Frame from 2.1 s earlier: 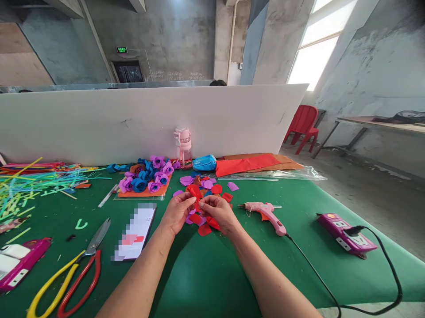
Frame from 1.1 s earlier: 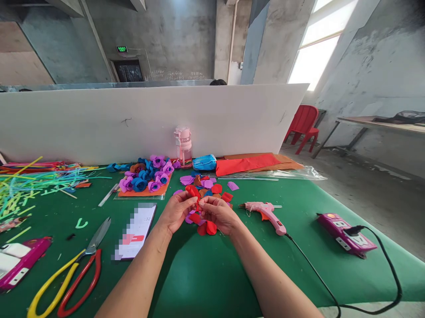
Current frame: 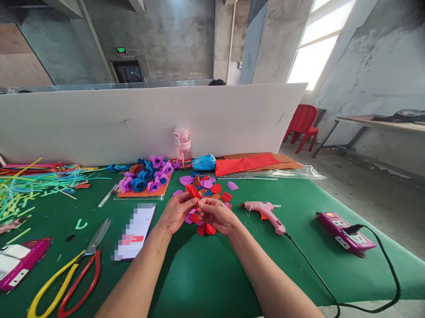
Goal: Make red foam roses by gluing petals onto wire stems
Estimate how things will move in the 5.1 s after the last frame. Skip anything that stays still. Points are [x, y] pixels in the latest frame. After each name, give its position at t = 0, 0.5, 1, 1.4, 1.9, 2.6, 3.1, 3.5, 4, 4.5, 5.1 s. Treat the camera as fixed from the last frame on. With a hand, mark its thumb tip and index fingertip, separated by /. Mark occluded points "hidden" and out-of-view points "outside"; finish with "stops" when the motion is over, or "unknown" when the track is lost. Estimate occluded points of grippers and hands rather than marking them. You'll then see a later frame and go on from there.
red foam rosebud on wire stem: [193, 192] [191, 192] [189, 192] [188, 192] [187, 193] [191, 187] [200, 201] [202, 196] [206, 186] [200, 183] [209, 182]
left hand: [199, 200]/[200, 196] [198, 201]/[199, 198] [196, 199]/[194, 195] [196, 199]/[193, 197] [197, 197]/[192, 199] [196, 195]/[198, 196] [197, 201]/[204, 199] [200, 201]/[203, 199] [205, 202]/[205, 200] [203, 200]/[201, 198] [187, 189]/[186, 185]
right hand: [199, 203]/[200, 206] [198, 203]/[200, 207] [198, 204]/[199, 207] [198, 204]/[199, 209] [195, 204]/[197, 209] [198, 199]/[196, 198] [199, 202]/[197, 196] [198, 202]/[200, 198] [203, 198]/[203, 193] [203, 195]/[200, 194] [207, 194]/[205, 195]

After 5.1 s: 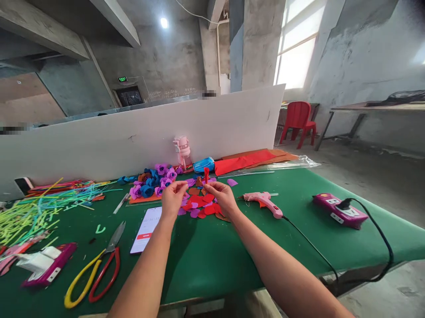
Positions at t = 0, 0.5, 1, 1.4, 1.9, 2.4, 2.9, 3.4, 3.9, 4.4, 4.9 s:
red foam rosebud on wire stem: [207, 176] [208, 175] [209, 174] [210, 174] [210, 175] [211, 176] [208, 176] [190, 189] [192, 193] [206, 188] [202, 188]
left hand: [188, 184]/[188, 182] [174, 190]/[171, 192] unknown
right hand: [205, 186]/[204, 188] [208, 185]/[206, 188] [208, 184]/[208, 187] [210, 184]/[209, 187] [210, 185]/[209, 188] [210, 186]/[208, 188] [208, 187]/[205, 190] [192, 202]/[193, 203] [190, 202]/[194, 204] [207, 185]/[210, 186] [205, 189]/[207, 190]

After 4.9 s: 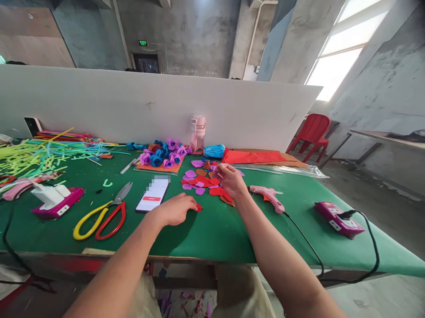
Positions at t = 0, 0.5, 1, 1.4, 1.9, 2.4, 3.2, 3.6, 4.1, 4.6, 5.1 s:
red foam rosebud on wire stem: [218, 164] [220, 157] [205, 157] [204, 161] [197, 158] [199, 161] [196, 158] [193, 158] [210, 166] [212, 168] [197, 164]
red foam petal: hidden hidden hidden hidden hidden hidden hidden [224, 173] [224, 183] [221, 187] [230, 191]
left hand: [188, 210]/[202, 211] [201, 177]/[203, 177] [212, 174]/[210, 177] [208, 177]/[207, 180] [201, 174]/[201, 178] [203, 175]/[201, 180] [198, 174]/[198, 178] [196, 172]/[196, 177] [214, 178]/[214, 185] [215, 185]/[213, 189] [209, 179]/[207, 178]
right hand: [221, 165]/[222, 168] [217, 168]/[217, 171] [217, 166]/[213, 165] [247, 164]/[242, 172] [220, 178]/[219, 180] [216, 179]/[215, 180] [222, 173]/[221, 174] [223, 167]/[222, 169] [227, 183]/[224, 182] [229, 188]/[228, 191] [236, 191]/[235, 192]

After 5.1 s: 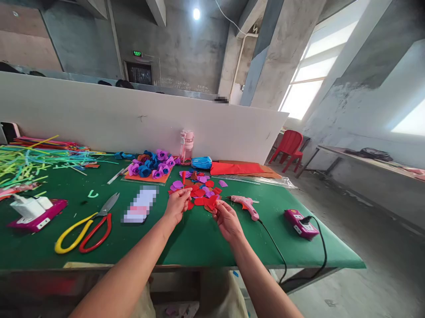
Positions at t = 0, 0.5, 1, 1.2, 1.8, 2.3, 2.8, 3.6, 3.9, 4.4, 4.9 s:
red foam rosebud on wire stem: [184, 178] [202, 181] [202, 198] [203, 200] [198, 214] [197, 217] stops
red foam petal: [212, 202] [211, 201] [207, 206] [207, 207] [201, 221] [200, 225] stops
pink hot glue gun: [246, 204] [246, 204] [246, 204] [246, 204] [246, 204] [243, 215] [217, 221] [214, 222] stops
left hand: [194, 191]/[193, 190] [209, 199]/[206, 202] [206, 204]/[204, 204] [205, 205]/[201, 205] [202, 217]/[197, 216] [200, 222]/[198, 220] stops
right hand: [217, 202]/[217, 203] [212, 202]/[212, 202] [208, 205]/[210, 207] [213, 207]/[215, 208] [245, 210]/[254, 215] [245, 219]/[245, 222] [221, 228]/[224, 236] stops

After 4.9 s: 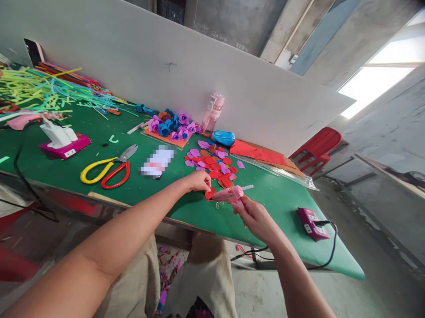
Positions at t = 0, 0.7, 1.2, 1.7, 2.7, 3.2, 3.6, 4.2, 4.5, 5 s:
pink hot glue gun: [232, 195] [234, 195] [237, 195] [239, 195] [234, 196] [232, 196] [231, 196] [231, 196] [231, 196] [260, 195]
right hand: [234, 203]/[235, 213] [237, 203]/[237, 212] [239, 202]/[241, 212] [241, 202]/[243, 212] [236, 203]/[235, 212] [233, 203]/[233, 211] [232, 203]/[232, 212] [232, 203]/[232, 212] [231, 203]/[232, 213] [263, 198]/[259, 206]

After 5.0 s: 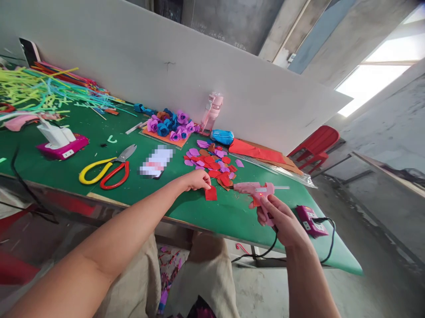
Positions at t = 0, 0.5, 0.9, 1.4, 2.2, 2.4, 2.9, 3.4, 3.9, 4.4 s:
red foam rosebud on wire stem: [209, 185] [213, 156] [213, 153] [224, 146] [228, 148] [230, 148] [233, 154] stops
red foam petal: [211, 193] [215, 165] [210, 165] [221, 160] [232, 157] stops
pink hot glue gun: [259, 193] [266, 184] stops
left hand: [212, 190]/[208, 188] [214, 163]/[211, 164] [208, 159]/[209, 163] [216, 157]/[216, 159] [224, 162]/[221, 162] [227, 164]/[224, 164] [230, 168]/[226, 168] stops
right hand: [262, 195]/[258, 204] [265, 182]/[267, 191] [214, 157]/[209, 162] [224, 159]/[221, 162] [238, 155]/[231, 160] stops

